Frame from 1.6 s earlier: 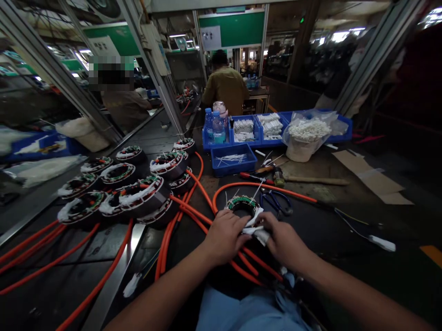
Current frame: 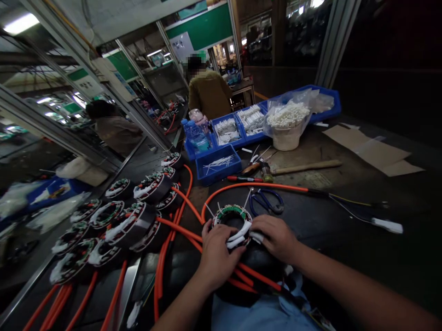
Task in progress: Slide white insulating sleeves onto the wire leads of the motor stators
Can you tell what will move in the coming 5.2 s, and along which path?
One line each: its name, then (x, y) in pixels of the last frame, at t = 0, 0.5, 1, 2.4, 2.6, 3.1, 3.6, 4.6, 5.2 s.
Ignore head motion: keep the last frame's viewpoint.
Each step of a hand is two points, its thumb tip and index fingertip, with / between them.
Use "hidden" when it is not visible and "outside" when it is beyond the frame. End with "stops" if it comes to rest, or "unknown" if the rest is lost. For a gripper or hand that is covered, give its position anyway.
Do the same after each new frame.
left hand: (245, 247)/(242, 236) (246, 238)/(244, 233) (244, 236)/(243, 233) (242, 242)/(240, 248) (242, 242)/(242, 240) (240, 241)/(243, 238) (243, 244)/(244, 241) (242, 242)/(244, 227) (242, 241)/(244, 226)
right hand: (257, 233)/(248, 232) (268, 241)/(259, 235) (268, 259)/(253, 242) (246, 232)/(247, 234) (246, 240)/(247, 238) (283, 138)/(279, 132) (289, 135)/(288, 126) (306, 307)/(291, 301) (321, 325)/(303, 314)

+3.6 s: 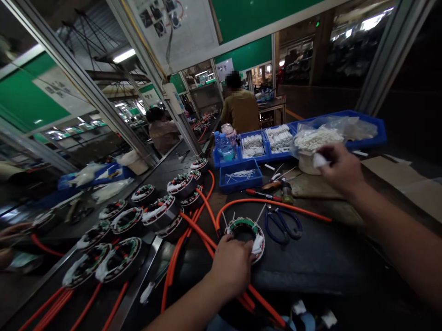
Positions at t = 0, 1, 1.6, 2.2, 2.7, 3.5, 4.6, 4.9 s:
white cable tie: hidden (270, 279) (276, 285) (256, 255) (263, 254) hidden hidden hidden
left hand: (253, 256)/(254, 254) (252, 253)/(256, 241) (252, 253)/(256, 239) (248, 250)/(251, 223) (248, 257)/(262, 243) (249, 253)/(257, 234) (246, 261)/(252, 257) (254, 255)/(255, 237)
right hand: (315, 160)/(315, 151) outside/(293, 327) outside (266, 265)/(257, 259) (266, 268)/(270, 259) (258, 272)/(263, 275) (248, 237)/(251, 241) (272, 241)/(261, 231)

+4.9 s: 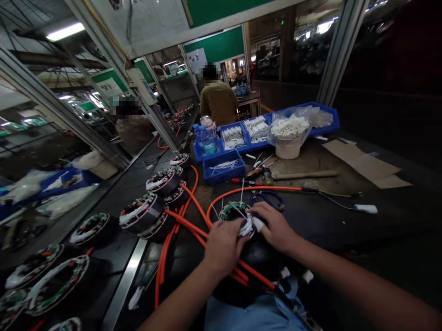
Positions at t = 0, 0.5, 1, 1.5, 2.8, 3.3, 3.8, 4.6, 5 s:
white cable tie: hidden hidden hidden hidden hidden (246, 233) (244, 234) (247, 243) (249, 247)
left hand: (245, 235)/(244, 219) (238, 237)/(243, 228) (234, 232)/(238, 235) (238, 237)/(241, 232) (240, 233)/(244, 219) (241, 233)/(249, 227) (242, 233)/(249, 227) (250, 247)/(242, 237) (245, 243)/(242, 234)
right hand: (259, 219)/(249, 212) (264, 232)/(245, 217) (292, 141)/(292, 132) (295, 127)/(291, 121) (256, 243)/(254, 239) (252, 238)/(255, 234) (251, 240)/(255, 234) (246, 233)/(245, 230) (246, 241)/(248, 242)

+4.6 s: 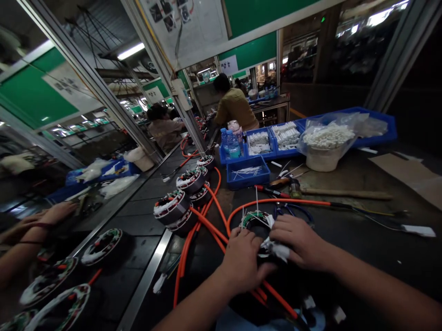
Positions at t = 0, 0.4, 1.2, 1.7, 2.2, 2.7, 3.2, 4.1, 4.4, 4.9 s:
white cable tie: (269, 256) (270, 261) hidden hidden (259, 237) hidden hidden hidden hidden hidden
white cable tie: hidden hidden hidden (313, 162) (291, 271) (291, 272) (270, 263) (269, 263) (269, 260) (267, 270)
left hand: (271, 261)/(263, 248) (265, 254)/(262, 245) (269, 249)/(268, 237) (268, 250)/(271, 238) (266, 249)/(267, 239) (266, 250)/(268, 239) (267, 248)/(275, 242) (266, 249)/(276, 241) (264, 251)/(273, 238) (270, 257)/(265, 250)
right hand: (269, 246)/(268, 242) (267, 253)/(269, 255) (317, 157)/(317, 148) (327, 176)/(322, 171) outside/(330, 324) outside/(327, 323) (284, 261)/(281, 255) (274, 251)/(281, 246) (277, 256)/(279, 256) (272, 241)/(267, 243)

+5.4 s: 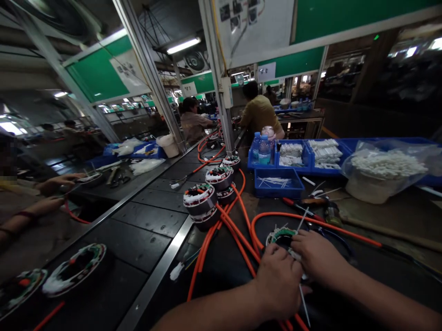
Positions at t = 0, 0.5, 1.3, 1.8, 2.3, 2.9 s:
motor stator with orange cable: (200, 198) (198, 197) (126, 226) (124, 202) stops
motor stator with orange cable: (205, 216) (205, 216) (205, 216) (182, 206) (214, 187) (188, 181)
motor stator with orange cable: (220, 177) (220, 177) (208, 175) (184, 179) (89, 253) (89, 253)
motor stator with orange cable: (224, 192) (224, 192) (224, 192) (224, 192) (221, 174) (211, 178)
left hand: (314, 296)/(302, 274) (210, 205)/(204, 195) (146, 228)/(140, 220) (182, 220)/(180, 208) (197, 201)/(199, 189) (193, 189)/(187, 183)
right hand: (297, 251)/(296, 259) (276, 223)/(266, 217) (221, 189)/(219, 181) (203, 188)/(200, 185) (213, 169)/(209, 168) (217, 179)/(212, 177)

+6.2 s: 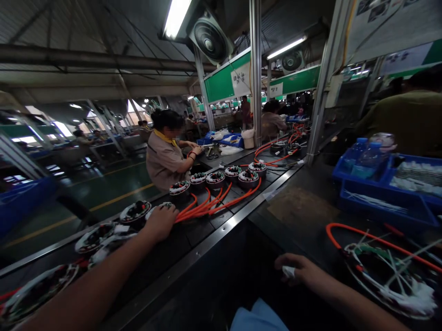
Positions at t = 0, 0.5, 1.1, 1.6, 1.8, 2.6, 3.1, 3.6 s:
motor stator with orange cable: (390, 280) (390, 280) (390, 280) (363, 264) (359, 267) (369, 269) (378, 266) (378, 266)
left hand: (177, 224)/(179, 218) (141, 224)/(157, 217) (236, 231)/(243, 223) (390, 292)/(372, 278) (375, 292)/(375, 278) (400, 273)/(405, 274) (401, 253)/(405, 237) (377, 219)/(379, 221)
right hand: (287, 277)/(276, 270) (290, 294)/(283, 293) (317, 330)/(297, 310) outside outside outside outside outside

